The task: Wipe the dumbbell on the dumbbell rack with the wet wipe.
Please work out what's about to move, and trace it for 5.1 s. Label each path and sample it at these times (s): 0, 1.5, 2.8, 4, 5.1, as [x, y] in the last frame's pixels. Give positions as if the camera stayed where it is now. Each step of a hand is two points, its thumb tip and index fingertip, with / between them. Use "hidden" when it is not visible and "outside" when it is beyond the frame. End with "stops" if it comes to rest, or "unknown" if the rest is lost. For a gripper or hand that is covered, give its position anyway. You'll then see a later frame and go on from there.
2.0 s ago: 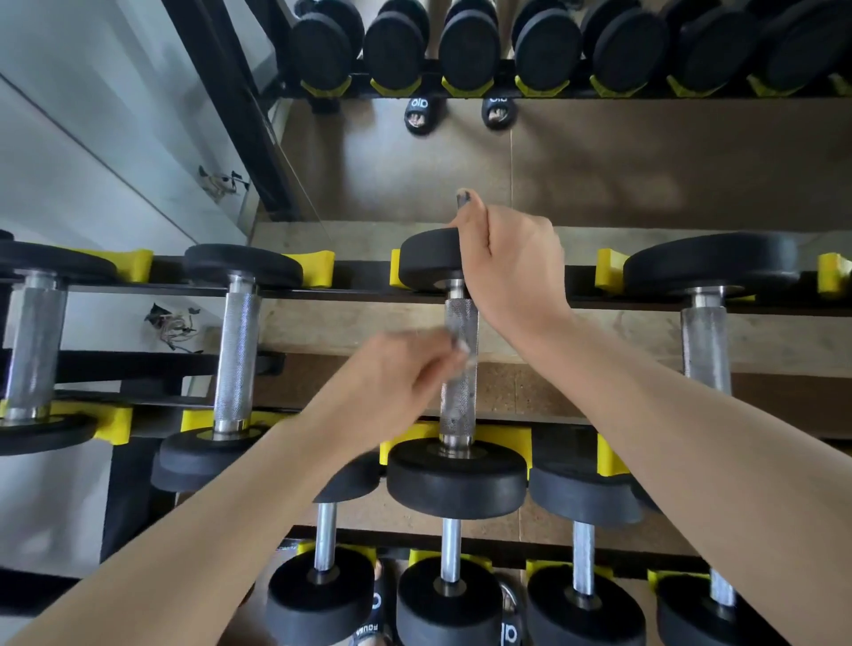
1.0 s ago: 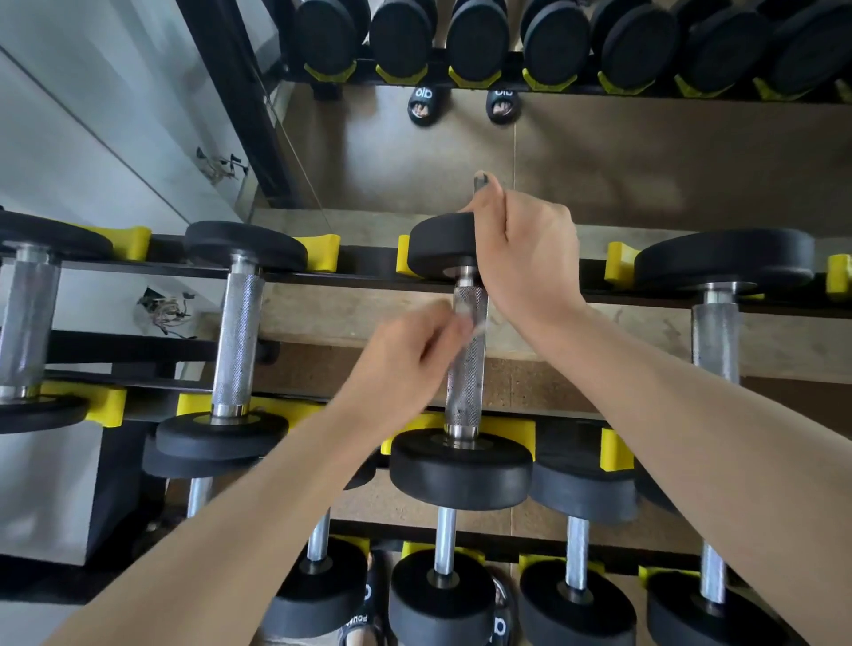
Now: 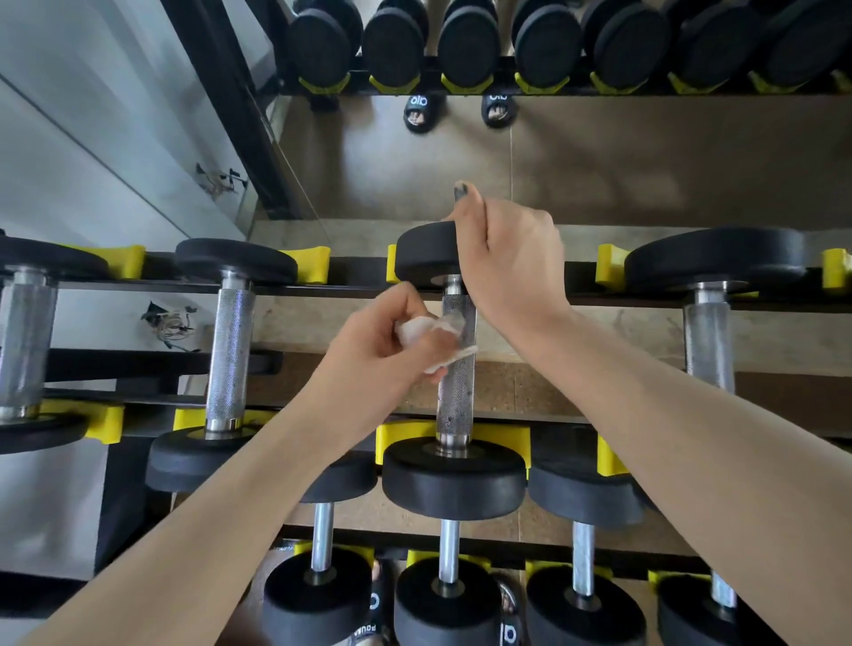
white wet wipe: [429, 336] hidden [484, 376] hidden [455, 397]
left hand: [454, 335]/[428, 346] [468, 343]/[465, 341] [472, 369]/[468, 370] [446, 331]/[444, 337] [437, 382]/[441, 386]
right hand: [467, 182]/[462, 237] [468, 181]/[460, 239] [468, 195]/[517, 248] stops

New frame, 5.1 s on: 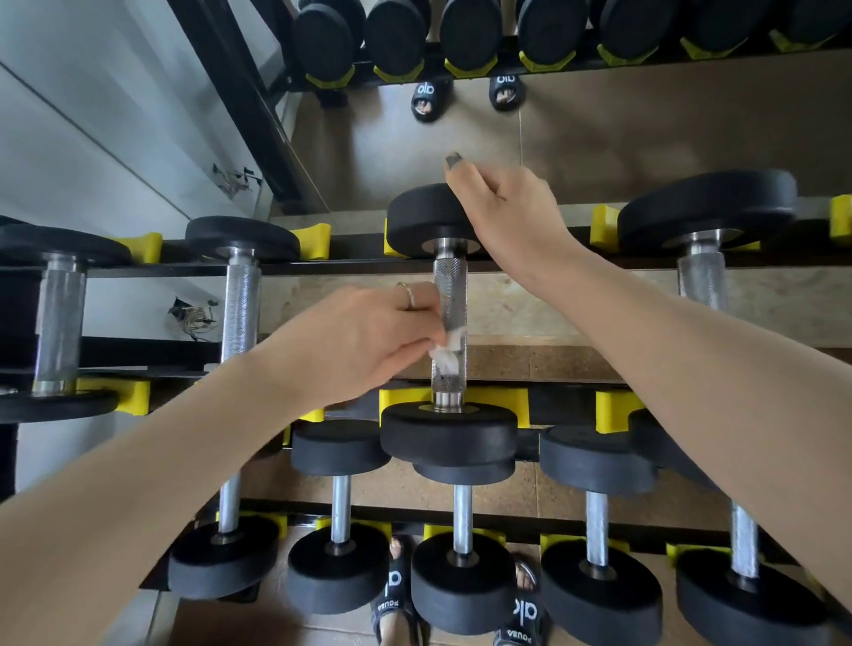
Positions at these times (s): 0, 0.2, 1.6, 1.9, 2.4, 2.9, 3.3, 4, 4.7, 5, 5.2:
white wet wipe: [447, 354] [457, 381] [474, 377] [475, 383] [477, 374] [471, 355] [479, 375] [447, 369] [422, 336] [413, 324] [442, 370]
left hand: [430, 340]/[434, 345] [442, 386]/[446, 390] [448, 373]/[450, 373] [451, 385]/[453, 385] [448, 364]/[453, 364] [455, 352]/[457, 354] [441, 375]/[457, 377] [451, 373]/[455, 362] [441, 387]/[443, 379] [395, 317]/[408, 316] [439, 363]/[431, 358]
right hand: [455, 159]/[499, 207] [454, 158]/[498, 209] [458, 158]/[498, 208] [458, 160]/[488, 213] stops

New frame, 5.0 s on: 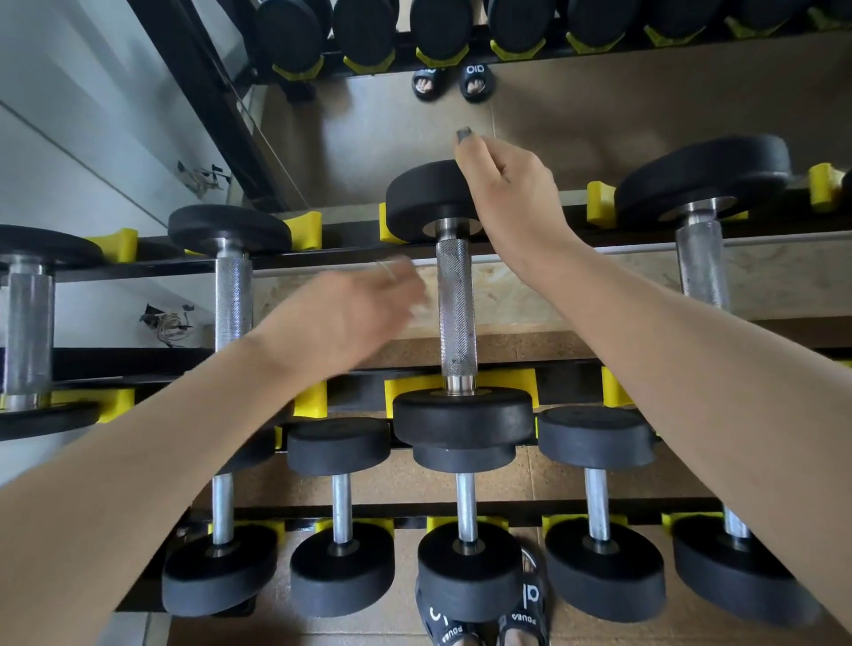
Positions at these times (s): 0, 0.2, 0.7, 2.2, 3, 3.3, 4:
white wet wipe: [418, 309] [456, 352] [462, 355] [463, 357] [435, 341] [463, 377] [442, 347]
left hand: [399, 304]/[413, 302] [453, 345]/[442, 341] [466, 352]/[441, 349] [462, 350]/[427, 360] [436, 319]/[413, 349] [467, 363]/[418, 370] [441, 331]/[405, 360]

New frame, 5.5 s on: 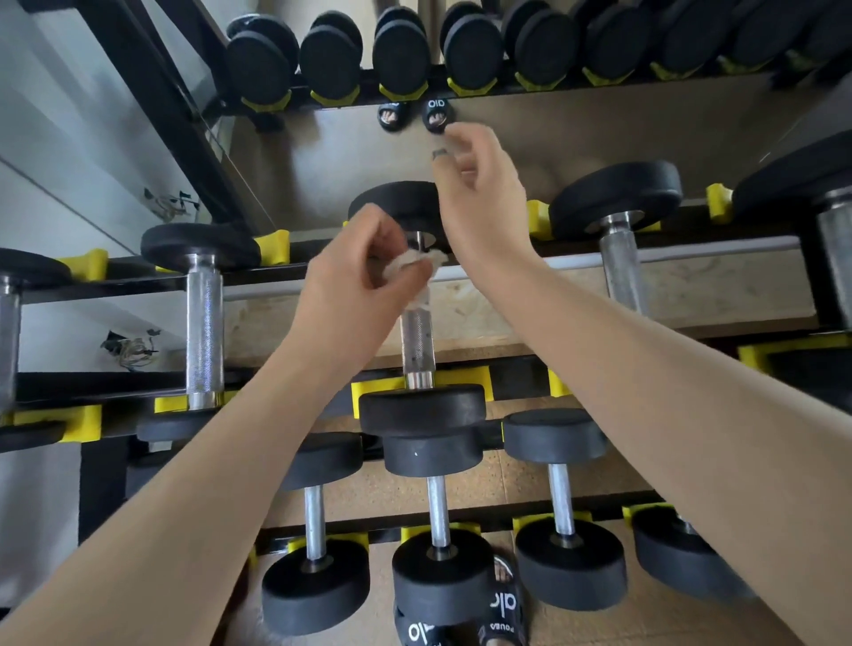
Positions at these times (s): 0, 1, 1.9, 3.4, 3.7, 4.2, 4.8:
white wet wipe: [413, 264] [640, 271] [627, 284] hidden [626, 284] [622, 270] [629, 282]
left hand: [429, 260]/[404, 261] [644, 262]/[640, 261] [626, 284]/[626, 289] [638, 284]/[639, 290] [623, 267]/[622, 275] [621, 251]/[612, 262] [634, 285]/[635, 294]
right hand: [443, 148]/[440, 130] [650, 155]/[614, 167] [640, 165]/[615, 176] [652, 162]/[614, 177] [650, 162]/[614, 175] [640, 165]/[617, 173] [640, 166]/[617, 174]

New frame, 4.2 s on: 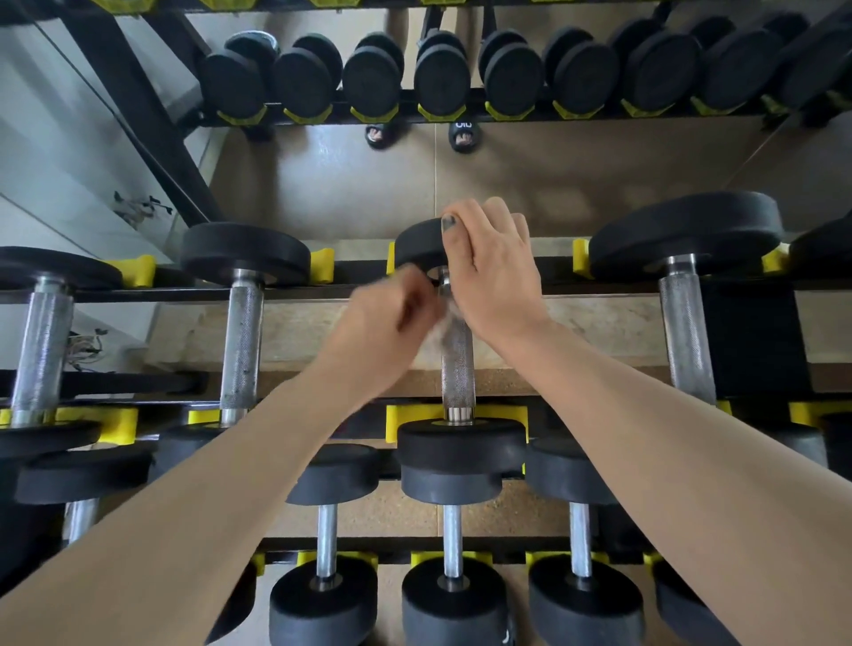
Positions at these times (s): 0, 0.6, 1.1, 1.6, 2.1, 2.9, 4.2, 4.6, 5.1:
white wet wipe: [441, 324] [448, 337] [454, 348] [456, 368] [443, 331] [435, 334] [452, 335] [462, 412] [369, 350]
left hand: [440, 305]/[431, 316] [457, 339]/[453, 348] [455, 345]/[447, 361] [455, 361]/[445, 379] [438, 315]/[436, 333] [427, 314]/[434, 319] [447, 318]/[443, 330] [460, 409]/[447, 413] [460, 397]/[445, 403]

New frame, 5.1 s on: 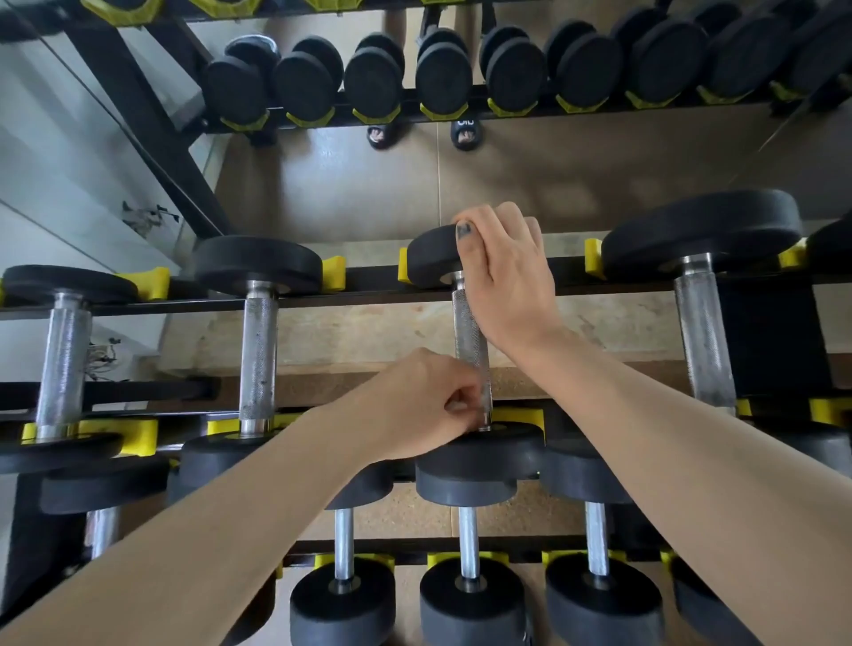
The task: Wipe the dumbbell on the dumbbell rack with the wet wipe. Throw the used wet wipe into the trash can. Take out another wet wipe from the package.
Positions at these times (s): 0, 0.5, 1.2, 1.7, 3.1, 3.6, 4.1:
white wet wipe: [386, 359] [268, 285] outside outside hidden hidden hidden
left hand: [476, 403]/[462, 409] [256, 276]/[275, 275] outside outside unknown
right hand: [473, 225]/[459, 230] [256, 251]/[244, 254] outside outside unknown

